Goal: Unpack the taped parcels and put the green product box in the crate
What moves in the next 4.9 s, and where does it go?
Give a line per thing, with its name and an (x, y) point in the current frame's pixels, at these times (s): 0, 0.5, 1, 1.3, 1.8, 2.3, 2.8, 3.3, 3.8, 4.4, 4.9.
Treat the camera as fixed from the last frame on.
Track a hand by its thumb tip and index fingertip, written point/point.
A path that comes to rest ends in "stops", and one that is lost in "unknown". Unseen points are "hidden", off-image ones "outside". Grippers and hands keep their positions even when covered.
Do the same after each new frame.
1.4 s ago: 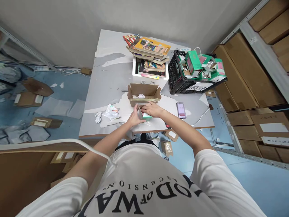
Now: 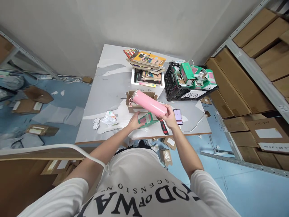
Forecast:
green product box: (147, 120) (157, 120) (157, 120) (157, 120) (157, 120) (157, 120) (157, 120) (157, 120) (157, 120) (157, 120) (158, 117)
pink bottle: (150, 104) (145, 106) (144, 110) (148, 117) (145, 116) (144, 116) (145, 114) (145, 115) (147, 113) (148, 116) (179, 113)
left hand: (145, 125)/(141, 112) (148, 122)/(141, 110) (141, 126)/(139, 115) (139, 129)/(143, 122) (137, 130)/(138, 125) (133, 124)/(144, 128) (137, 130)/(137, 124) (136, 125)/(143, 125) (141, 129)/(138, 123) (134, 124)/(146, 126) (158, 129)/(157, 116)
right hand: (160, 115)/(162, 106) (150, 118)/(143, 116) (159, 110)/(157, 102) (157, 102)/(155, 98) (158, 104)/(155, 99) (155, 104)/(155, 99) (159, 102)/(155, 97) (155, 98)/(155, 98) (158, 99)/(155, 96) (159, 104)/(158, 100) (188, 113)/(196, 110)

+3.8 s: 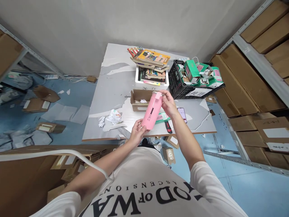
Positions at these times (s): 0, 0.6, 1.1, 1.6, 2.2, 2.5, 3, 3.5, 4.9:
green product box: (163, 117) (163, 117) (163, 115) (159, 115) (142, 124) (140, 122) (140, 122) (141, 121) (164, 103)
pink bottle: (152, 110) (153, 114) (185, 111) (187, 117) (151, 119) (143, 119) (142, 121) hidden hidden
left hand: (147, 126)/(144, 121) (140, 122)/(151, 124) (163, 127)/(161, 114) (153, 123)/(153, 113) (143, 128)/(142, 120) (143, 127)/(140, 117) (143, 128)/(140, 118) (145, 127)/(138, 114) (133, 131)/(129, 123)
right hand: (165, 96)/(161, 94) (165, 101)/(164, 98) (195, 111)/(203, 108) (201, 120)/(208, 118) (157, 121)/(160, 114) (148, 124)/(146, 112) (145, 127)/(139, 120) (141, 127)/(139, 118) (168, 110)/(170, 101)

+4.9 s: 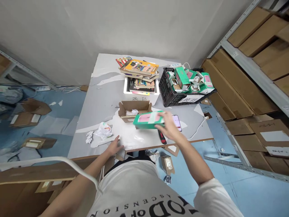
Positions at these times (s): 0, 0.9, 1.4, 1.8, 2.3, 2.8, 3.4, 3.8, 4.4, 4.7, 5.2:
green product box: (149, 120) (177, 81) stops
brown cardboard parcel: (134, 111) (134, 111) (136, 115) (135, 127) (134, 127) (134, 138) (136, 125) (135, 134) (134, 134) (133, 134) (130, 136)
red and black utility knife: (162, 137) (162, 137) (162, 137) (162, 137) (162, 137) (162, 137) (162, 137) (162, 137) (159, 131) (153, 123) (131, 132)
left hand: (123, 146)/(120, 136) (120, 134)/(117, 128) unknown
right hand: (155, 126)/(157, 115) (174, 92)/(182, 87) (148, 122)/(149, 117) (147, 127)/(147, 126) (148, 143)/(148, 136) (151, 135)/(151, 137) (150, 120)/(151, 123) (148, 131)/(150, 134) (160, 139)/(162, 133) (156, 132)/(155, 122) (139, 133)/(128, 131)

